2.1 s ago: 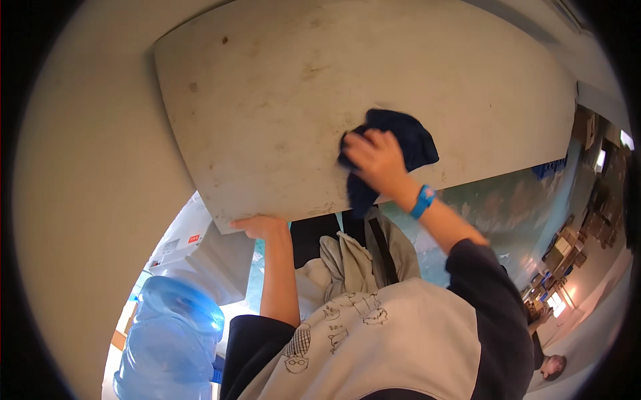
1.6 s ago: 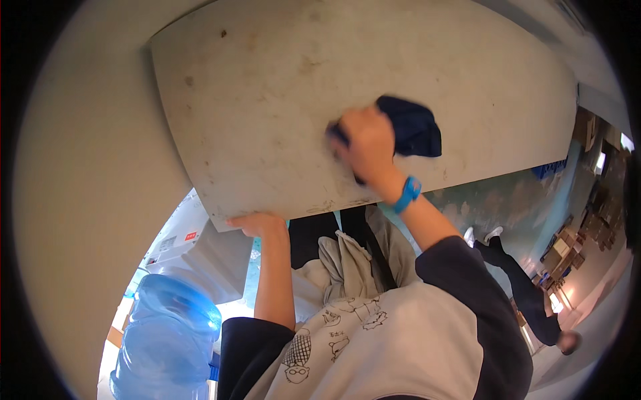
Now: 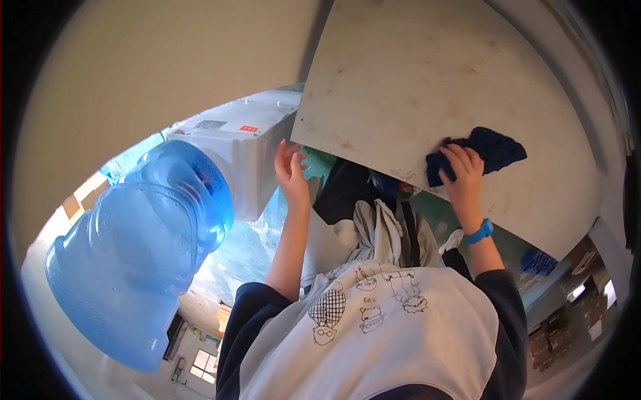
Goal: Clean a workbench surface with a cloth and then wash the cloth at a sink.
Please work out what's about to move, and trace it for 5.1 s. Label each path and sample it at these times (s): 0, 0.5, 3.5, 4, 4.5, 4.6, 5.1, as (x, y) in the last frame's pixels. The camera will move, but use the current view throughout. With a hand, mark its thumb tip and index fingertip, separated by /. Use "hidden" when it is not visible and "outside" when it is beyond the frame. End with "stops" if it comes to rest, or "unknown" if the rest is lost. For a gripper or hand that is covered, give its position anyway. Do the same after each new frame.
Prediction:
dark blue cloth: (479, 152) (448, 145) (439, 155) (439, 155) (439, 155) (439, 155) (429, 146)
left hand: (296, 153)/(286, 140) (303, 150)/(289, 129) (372, 179)/(365, 160) (371, 178)/(366, 160) (351, 167)/(346, 157) (336, 169)/(332, 161) (384, 181)/(374, 144)
right hand: (446, 166)/(446, 146) (399, 178)/(406, 147) unknown

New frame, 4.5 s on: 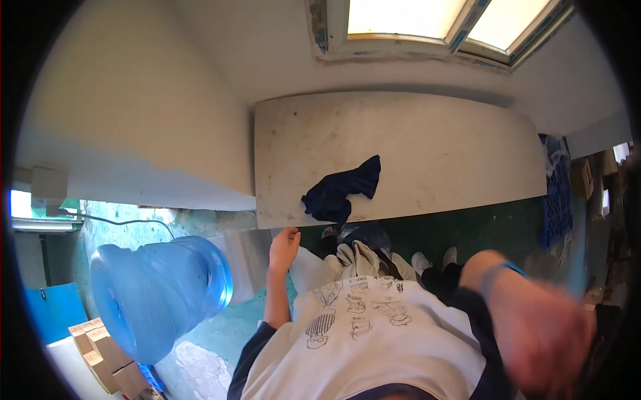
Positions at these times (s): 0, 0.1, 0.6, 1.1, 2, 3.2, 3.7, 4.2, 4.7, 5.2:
dark blue cloth: (340, 188) (340, 188) (329, 189) (351, 182) (386, 181) (383, 173) (378, 167) (378, 171) (384, 168) (372, 166)
left hand: (300, 233)/(296, 231) (294, 242)/(291, 240) (315, 223)/(298, 206) (336, 197)/(332, 186) (263, 240)/(271, 235) (261, 242)/(269, 240) (264, 243)/(271, 236) (273, 275)/(273, 260) (261, 246)/(267, 238) (258, 242)/(263, 239)
right hand: (470, 392)/(488, 396) (406, 189)/(399, 180) (325, 198)/(328, 191) (374, 177)/(371, 178) (362, 194)/(355, 183) (358, 181)/(351, 171) (345, 163)/(339, 152) (350, 179)/(342, 169) (359, 175)/(348, 165) (342, 149)/(335, 146)

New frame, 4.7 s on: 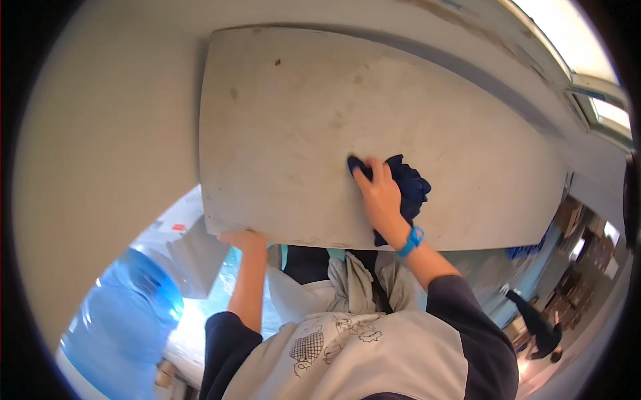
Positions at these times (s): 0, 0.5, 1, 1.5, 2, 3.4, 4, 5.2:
dark blue cloth: (404, 188) (389, 179) (384, 161) (384, 175) (385, 179) (398, 182) (384, 182) (362, 182)
right hand: (367, 184)/(356, 166) (355, 138)/(347, 130) (363, 120)/(353, 113) (355, 137)/(359, 124) (356, 146)/(349, 140) (363, 182)/(343, 176) (353, 192)/(336, 189) (312, 164)/(290, 163)

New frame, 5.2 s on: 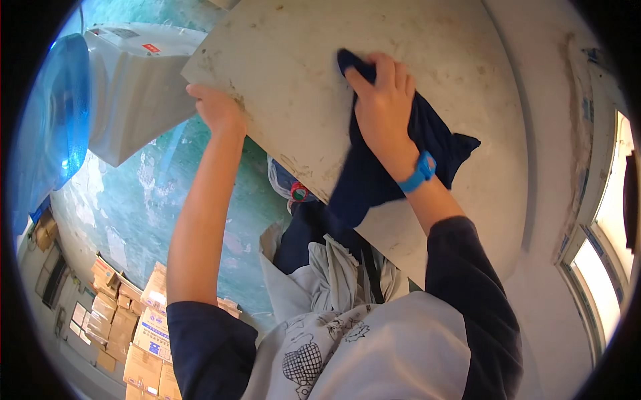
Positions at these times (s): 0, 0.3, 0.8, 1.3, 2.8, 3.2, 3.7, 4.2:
dark blue cloth: (406, 150) (415, 161) (413, 154) (420, 186) (397, 188) (393, 188) (397, 194) (377, 184)
left hand: (189, 84)/(211, 83) (190, 87)/(207, 84) (188, 87)/(208, 87) (189, 85)/(214, 83) (191, 75)/(221, 77) (223, 64)/(215, 84) (233, 85)/(207, 90) (239, 100)/(205, 103)
right hand: (366, 91)/(348, 70) (368, 126)/(353, 107) (368, 132)/(351, 116) (381, 202)/(368, 193) (333, 187)/(326, 177) (328, 184)/(316, 173) (344, 202)/(330, 191) (314, 178)/(299, 167)

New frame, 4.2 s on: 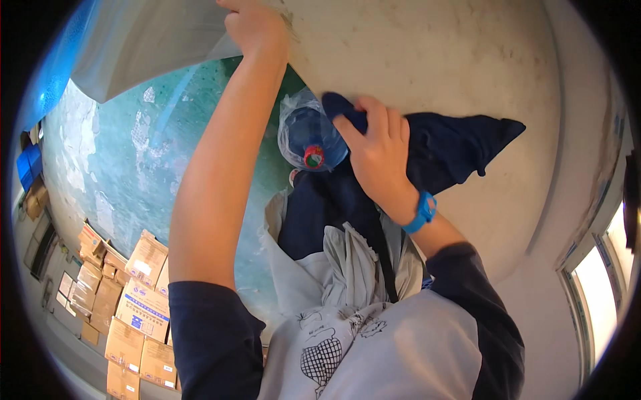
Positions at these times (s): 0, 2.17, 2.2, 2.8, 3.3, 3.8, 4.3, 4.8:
dark blue cloth: (429, 152) (437, 160) (436, 159) (485, 241) (488, 243) (479, 229) (491, 193) (506, 181)
left hand: (263, 43)/(222, 42) outside/(240, 4) (209, 0)/(240, 2) outside (224, 24)/(245, 24) (344, 63)/(346, 60) (367, 70)/(366, 60) (366, 78)/(362, 64)
right hand: (352, 136)/(337, 118) (446, 145)/(445, 124) (451, 129)/(452, 107) (509, 327)/(519, 318) (482, 232)/(501, 224) (439, 186)/(457, 173) (466, 124)/(470, 118) (479, 117)/(487, 108)

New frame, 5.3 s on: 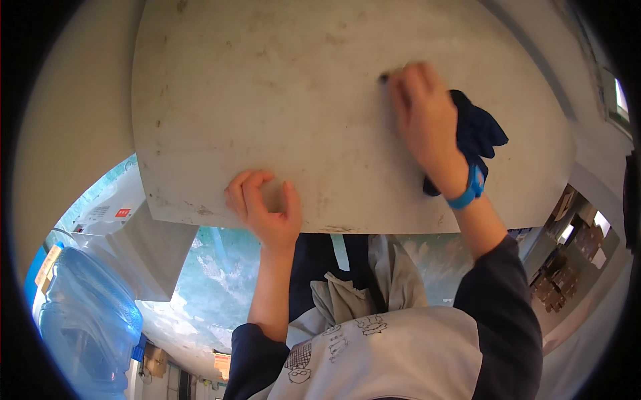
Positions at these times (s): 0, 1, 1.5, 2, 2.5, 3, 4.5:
dark blue cloth: (469, 135) (452, 139) (467, 131) (472, 126) (467, 122) (473, 114) (463, 78)
right hand: (401, 92)/(399, 84) (381, 139)/(375, 132) (404, 97)/(398, 88) (404, 80)/(402, 74) (397, 80)/(395, 73) (400, 58)/(395, 51) (379, 14)/(372, 11)

